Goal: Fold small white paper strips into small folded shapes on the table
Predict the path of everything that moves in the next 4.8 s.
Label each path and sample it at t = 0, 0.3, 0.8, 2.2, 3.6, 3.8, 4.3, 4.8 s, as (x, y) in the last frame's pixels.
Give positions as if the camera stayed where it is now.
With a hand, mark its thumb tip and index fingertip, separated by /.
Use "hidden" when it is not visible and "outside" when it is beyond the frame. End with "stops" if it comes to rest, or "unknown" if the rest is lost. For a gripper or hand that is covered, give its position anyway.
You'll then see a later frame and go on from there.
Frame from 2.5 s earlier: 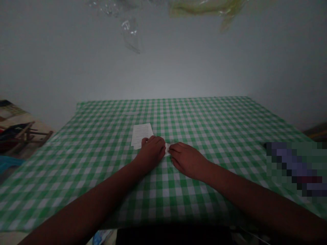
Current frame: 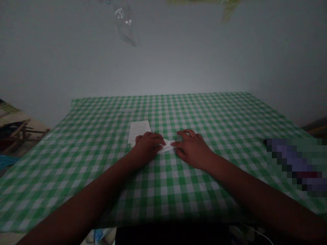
left hand: (160, 147)/(165, 145) (154, 149)/(165, 145) (154, 155)/(166, 149) (161, 163)/(168, 157) (166, 160)/(167, 152) (166, 158)/(168, 151) (164, 151)/(167, 150) (164, 148)/(166, 149)
right hand: (176, 150)/(172, 146) (179, 148)/(175, 145) (178, 151)/(175, 145) (175, 146)/(175, 144) (173, 156)/(170, 149) (172, 155)/(171, 150) (170, 148)/(171, 149) (170, 145)/(171, 142)

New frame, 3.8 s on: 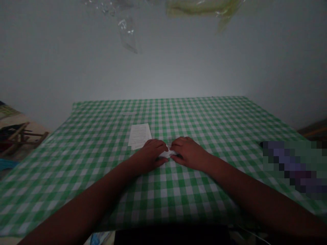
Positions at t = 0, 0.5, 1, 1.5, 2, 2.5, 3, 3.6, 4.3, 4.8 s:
left hand: (166, 161)/(168, 154) (164, 153)/(167, 153) (164, 150)/(167, 152) (165, 150)/(166, 150) (165, 150)/(167, 150) (158, 150)/(163, 151) (154, 156)/(166, 154) (149, 155)/(160, 157) (154, 158)/(168, 156) (154, 156)/(167, 156)
right hand: (172, 157)/(171, 153) (170, 150)/(171, 151) (170, 148)/(171, 145) (173, 158)/(167, 151) (174, 159)/(167, 151) (174, 159)/(167, 152) (174, 159)/(166, 152) (175, 159)/(167, 152) (176, 159)/(167, 151) (185, 152)/(180, 150)

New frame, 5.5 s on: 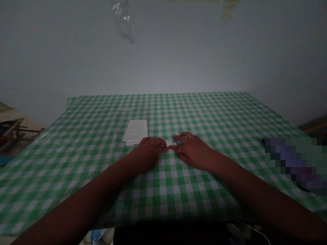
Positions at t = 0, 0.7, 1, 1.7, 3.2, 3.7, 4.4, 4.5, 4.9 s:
left hand: (155, 156)/(171, 150) (156, 153)/(165, 151) (157, 154)/(165, 152) (153, 149)/(161, 149) (148, 156)/(161, 155) (153, 156)/(166, 152) (154, 156)/(168, 150) (154, 156)/(167, 151) (150, 157)/(161, 155)
right hand: (178, 153)/(170, 148) (174, 153)/(169, 149) (176, 153)/(167, 149) (177, 154)/(168, 150) (177, 154)/(168, 150) (177, 155)/(167, 150) (183, 151)/(173, 149) (183, 151)/(173, 149) (187, 148)/(177, 148)

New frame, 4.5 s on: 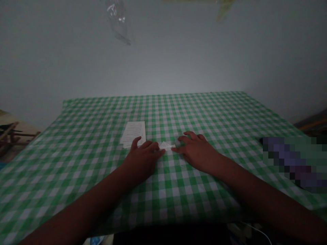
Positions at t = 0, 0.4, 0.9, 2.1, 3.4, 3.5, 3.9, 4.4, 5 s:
left hand: (153, 158)/(166, 153) (149, 159)/(160, 157) (148, 157)/(163, 155) (160, 154)/(167, 140) (159, 152)/(167, 143) (159, 152)/(166, 145) (160, 152)/(162, 151) (158, 148)/(159, 148) (157, 147)/(159, 147)
right hand: (182, 152)/(172, 150) (186, 149)/(176, 149) (184, 151)/(176, 149) (178, 151)/(176, 147) (173, 151)/(172, 153) (172, 152)/(172, 153) (172, 152)/(172, 152) (176, 146)/(174, 146) (173, 147)/(172, 144)

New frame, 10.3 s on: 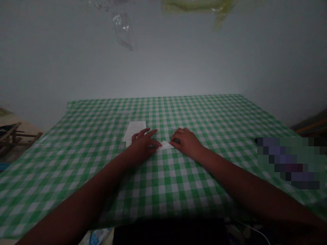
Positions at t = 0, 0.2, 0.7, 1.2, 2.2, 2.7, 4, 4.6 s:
small folded white paper: (165, 146) (165, 146) (165, 146) (165, 147) (163, 147) (163, 147) (165, 138) (165, 141)
left hand: (157, 148)/(160, 147) (156, 149)/(161, 147) (154, 152)/(161, 148) (158, 150)/(164, 148) (158, 149)/(159, 150) (158, 148)/(160, 148) (157, 141)/(155, 139) (156, 145)/(160, 144)
right hand: (171, 144)/(172, 142) (173, 145)/(172, 143) (180, 142)/(176, 144) (169, 149)/(177, 153) (170, 161)/(164, 154) (169, 160)/(164, 155) (170, 140)/(173, 141) (171, 141)/(172, 141)

